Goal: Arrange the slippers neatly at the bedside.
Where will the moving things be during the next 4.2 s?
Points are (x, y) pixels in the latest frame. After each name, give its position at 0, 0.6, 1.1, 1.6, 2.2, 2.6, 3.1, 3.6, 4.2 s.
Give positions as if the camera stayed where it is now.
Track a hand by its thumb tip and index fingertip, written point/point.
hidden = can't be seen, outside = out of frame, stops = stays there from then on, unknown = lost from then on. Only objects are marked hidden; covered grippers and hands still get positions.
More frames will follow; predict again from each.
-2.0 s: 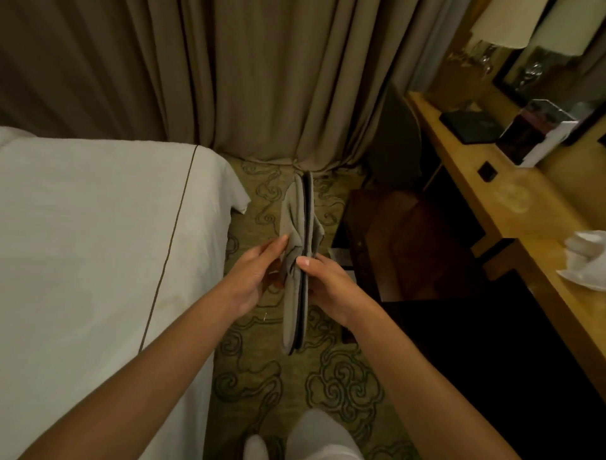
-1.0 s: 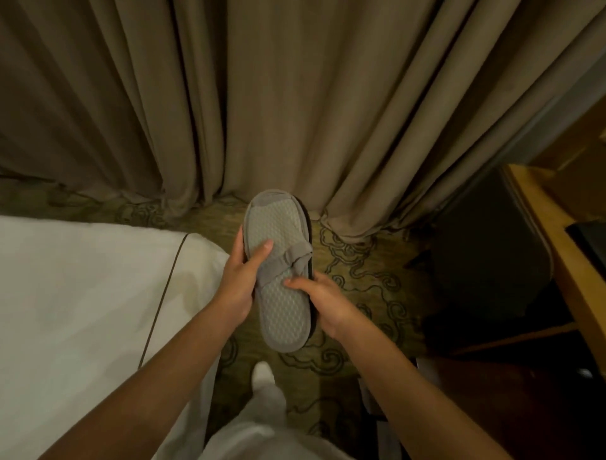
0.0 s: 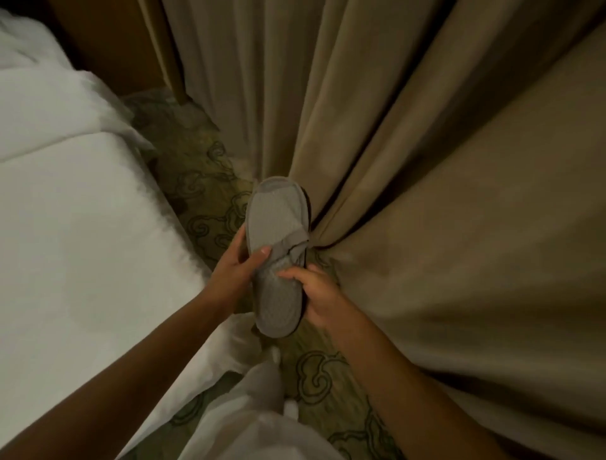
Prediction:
light grey slipper: (278, 256) (237, 185) (221, 185) (205, 208) (208, 219) (208, 219) (210, 223) stops
light grey slipper: hidden (252, 165) (241, 188) (230, 214) (223, 233) (224, 234) (229, 235) (231, 240) (227, 237)
left hand: (271, 246)/(261, 219) (223, 178)/(217, 173) (209, 170)/(207, 169) (198, 196)/(193, 198) (205, 230)/(196, 232) (212, 235)/(212, 238) (217, 231)/(210, 226) (217, 229)/(214, 225) (210, 231)/(211, 225)
right hand: (276, 274)/(271, 264) (251, 166)/(231, 180) (229, 178)/(227, 184) (215, 215)/(233, 221) (219, 258)/(223, 261) (234, 243)/(238, 239) (229, 249)/(221, 240) (228, 243)/(226, 241) (220, 236)/(221, 236)

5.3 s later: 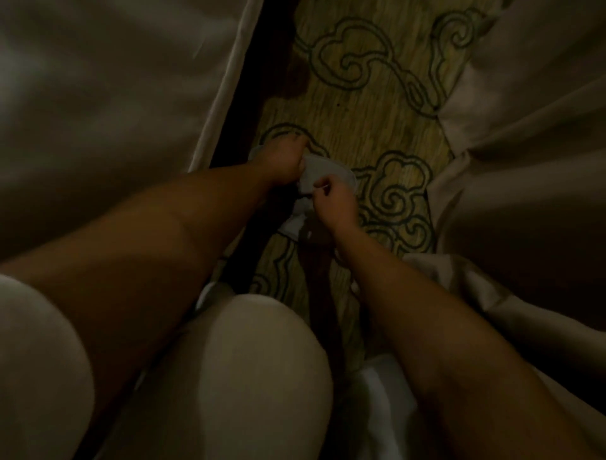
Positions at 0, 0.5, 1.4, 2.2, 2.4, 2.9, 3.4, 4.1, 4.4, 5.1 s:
left hand: (300, 160)/(298, 145) (179, 189)/(166, 74) unknown
right hand: (317, 192)/(316, 189) (387, 168)/(444, 112) unknown

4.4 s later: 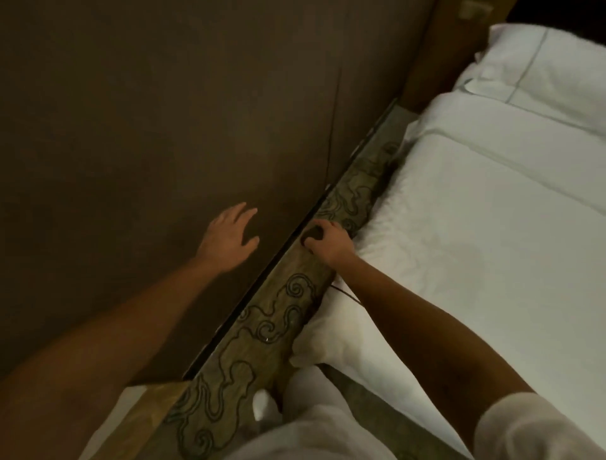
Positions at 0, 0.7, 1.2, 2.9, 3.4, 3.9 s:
dark brown slipper: hidden (331, 239) (331, 239) (328, 252) stops
left hand: (256, 237)/(253, 207) (320, 172)/(325, 157) (330, 184)/(333, 176) (324, 230)/(322, 228) unknown
right hand: (307, 239)/(316, 223) (344, 186)/(360, 185) (345, 193)/(355, 197) (327, 246)/(332, 251) unknown

